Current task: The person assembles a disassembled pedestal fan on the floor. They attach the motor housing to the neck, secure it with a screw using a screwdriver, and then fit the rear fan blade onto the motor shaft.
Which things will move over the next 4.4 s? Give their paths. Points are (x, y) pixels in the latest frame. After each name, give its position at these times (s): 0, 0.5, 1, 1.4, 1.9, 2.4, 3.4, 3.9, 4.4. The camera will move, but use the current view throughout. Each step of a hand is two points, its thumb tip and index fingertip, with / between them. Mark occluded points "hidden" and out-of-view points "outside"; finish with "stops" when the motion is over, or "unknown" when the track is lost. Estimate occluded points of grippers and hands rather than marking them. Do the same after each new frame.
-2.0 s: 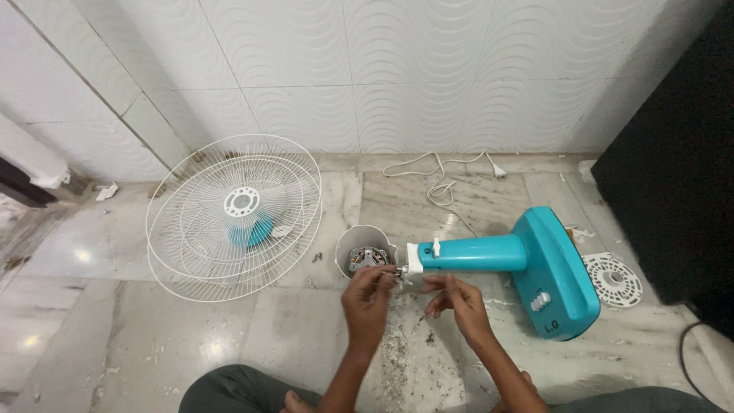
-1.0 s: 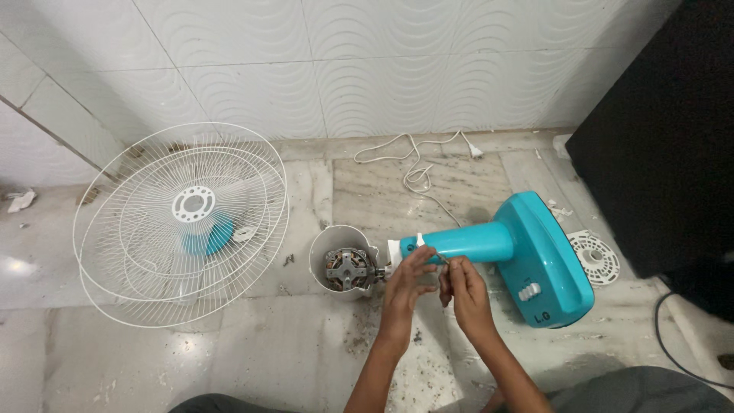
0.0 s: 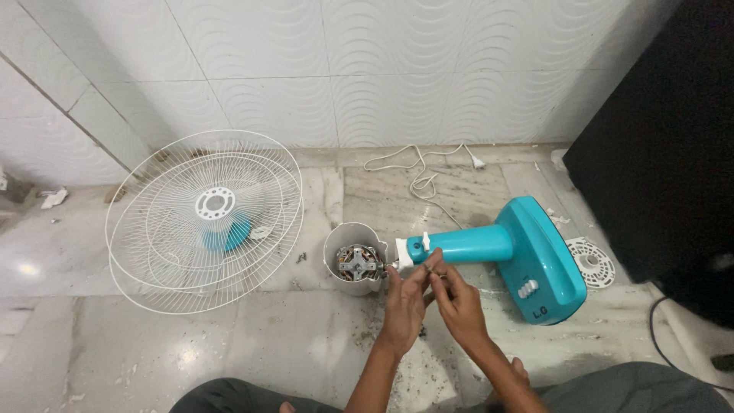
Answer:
small metal screw: (431, 271) (424, 273) (440, 265) (400, 290) (441, 263) (402, 289) (405, 287) (427, 270) (425, 280)
left hand: (387, 267)/(439, 252) (382, 266)/(436, 251) (383, 267)/(437, 253) (373, 265)/(429, 248) (380, 267)/(436, 252) (365, 266)/(426, 248) (369, 264)/(430, 247) (415, 267)/(434, 260) (418, 270)/(420, 270)
right hand: (434, 278)/(433, 269) (428, 284)/(426, 280) (442, 273)/(438, 271) (408, 301)/(407, 293) (442, 271)/(438, 270) (407, 299)/(407, 290) (411, 298)/(409, 291) (432, 279)/(432, 279) (425, 289)/(432, 282)

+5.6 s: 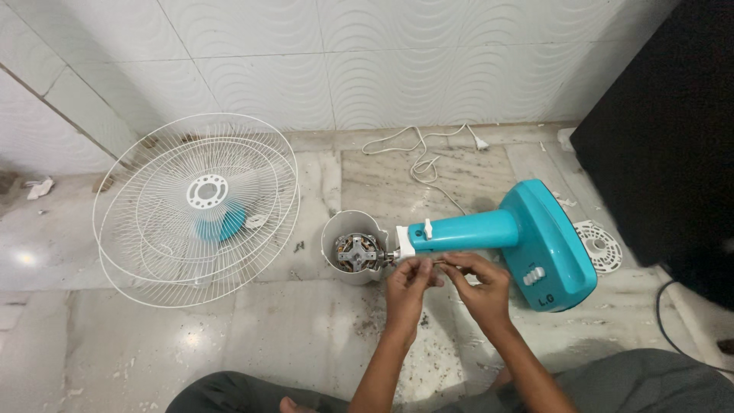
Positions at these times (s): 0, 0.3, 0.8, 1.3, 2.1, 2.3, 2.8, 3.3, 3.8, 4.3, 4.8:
small metal screw: (438, 263) (430, 239) (422, 234) stops
left hand: (425, 261)/(433, 266) (416, 262)/(425, 281) (448, 287)/(454, 298) (437, 278)/(439, 272) (426, 276)/(428, 274) (423, 277)/(426, 275) (416, 273)/(421, 265) (407, 265)/(408, 256) (416, 260)/(416, 249) stops
right hand: (446, 267)/(446, 256) (439, 245)/(442, 236) (429, 239)/(428, 233) (424, 241)/(424, 233) (441, 242)/(435, 223) (433, 250)/(430, 224) (427, 256)/(423, 229) (421, 257)/(421, 229) (417, 254)/(422, 225) (426, 239)/(425, 230) (424, 236)/(420, 228)

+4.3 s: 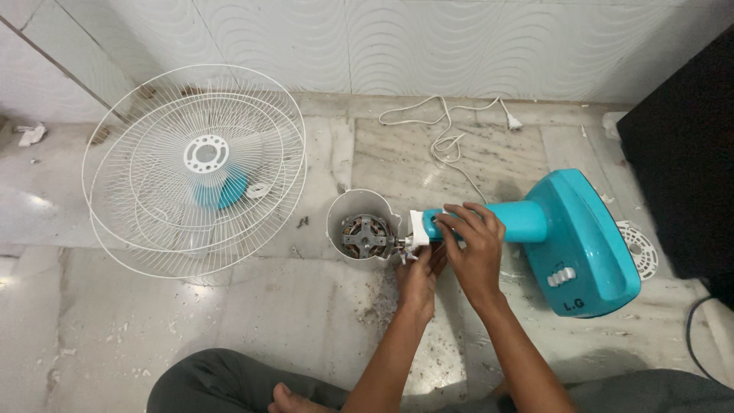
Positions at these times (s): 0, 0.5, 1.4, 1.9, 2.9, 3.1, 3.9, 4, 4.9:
teal fan stand with motor: (538, 223) (538, 221) (541, 221) (544, 229) (542, 228) (542, 229) (548, 232) stops
left hand: (427, 246)/(431, 238) (429, 246)/(426, 237) (425, 248)/(414, 240) (429, 240)/(422, 230) (421, 246)/(428, 245) (419, 250)/(427, 254) (431, 253)/(421, 232) (433, 252)/(426, 233) (433, 244)/(417, 229)

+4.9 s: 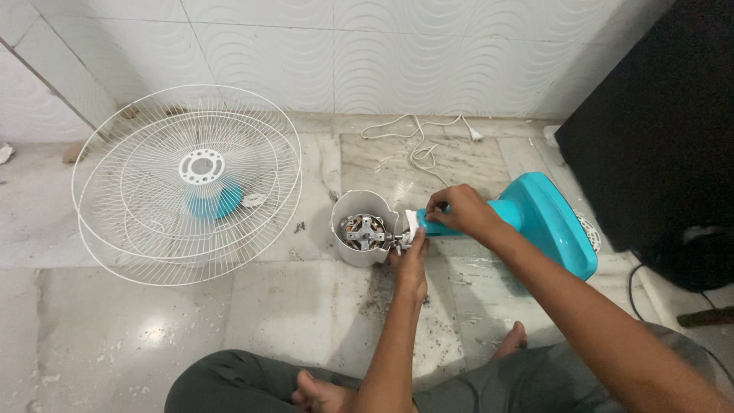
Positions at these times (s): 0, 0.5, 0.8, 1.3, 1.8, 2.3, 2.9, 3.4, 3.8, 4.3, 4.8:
left hand: (422, 232)/(404, 223) (420, 231)/(409, 225) (419, 231)/(405, 224) (419, 230)/(411, 223) (417, 230)/(409, 224) (418, 232)/(409, 225) (419, 235)/(397, 231) (416, 232)/(399, 232) (416, 233)/(398, 234) (418, 232)/(408, 227) (417, 229)/(419, 224)
right hand: (430, 219)/(428, 210) (430, 219)/(428, 214) (436, 222)/(432, 217) (435, 219)/(435, 218) (436, 224)/(430, 220) (434, 221)/(430, 216) (475, 249)/(476, 194) (475, 231)/(470, 195) (477, 228)/(467, 193) (432, 214)/(429, 204) (474, 179)/(471, 181)

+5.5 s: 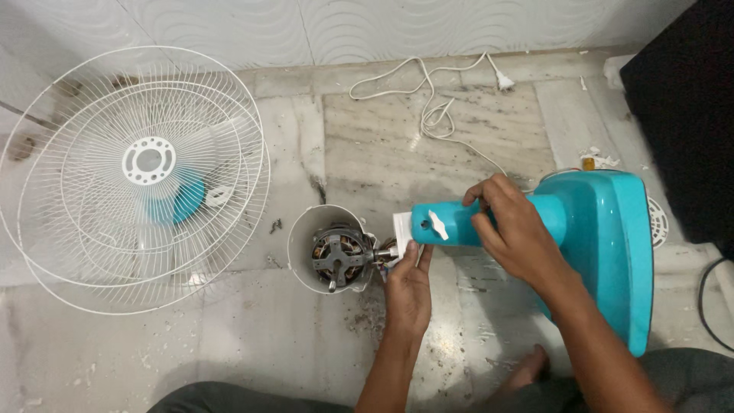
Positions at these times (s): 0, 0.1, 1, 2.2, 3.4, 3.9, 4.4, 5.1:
teal fan stand with motor: (553, 221) (553, 219) (544, 207) (550, 205) (548, 203) (550, 208) (560, 212) (549, 211)
small metal screw: hidden hidden hidden hidden (431, 211) (419, 221) stops
left hand: (409, 243)/(417, 234) (411, 242)/(418, 231) (414, 243)/(407, 231) (416, 237)/(409, 221) (420, 237)/(427, 224) (421, 241)/(433, 232) (429, 245)/(436, 232) (416, 240)/(426, 232)
right hand: (477, 215)/(467, 200) (477, 213)/(465, 201) (496, 179)/(482, 176) (484, 178)/(488, 170) (437, 223)/(442, 220) (444, 222)/(442, 204) (434, 229)/(440, 218) (441, 249)/(444, 219)

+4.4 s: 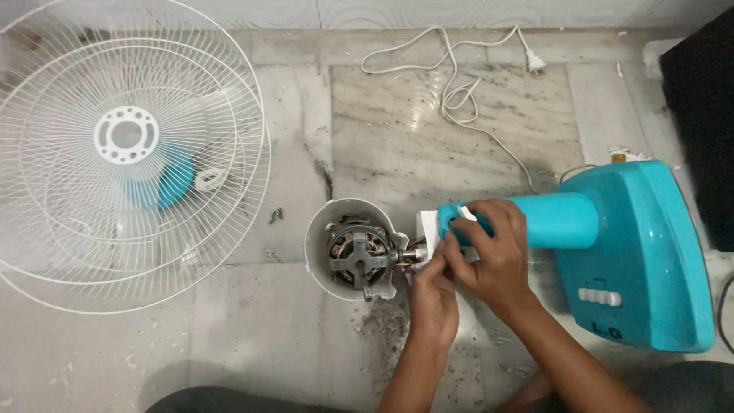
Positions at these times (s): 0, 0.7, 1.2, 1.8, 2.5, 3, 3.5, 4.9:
teal fan stand with motor: (583, 221) (563, 215) (538, 213) (549, 217) (555, 221) (547, 213) (546, 208) (551, 215)
amber-handled screwdriver: (618, 158) hidden hidden hidden outside (494, 217) (465, 206) (456, 214)
left hand: (439, 249)/(446, 235) (421, 240)/(431, 231) (405, 246)/(409, 226) (411, 248)/(411, 234) (422, 248)/(422, 237) (412, 241)/(411, 229) (412, 237)/(411, 223) (419, 237)/(409, 221)
right hand: (449, 236)/(458, 225) (463, 262)/(469, 231) (678, 211)/(676, 204) (583, 208)/(593, 200) outside (490, 242)/(523, 211) (458, 225)/(482, 190) (443, 234)/(459, 199)

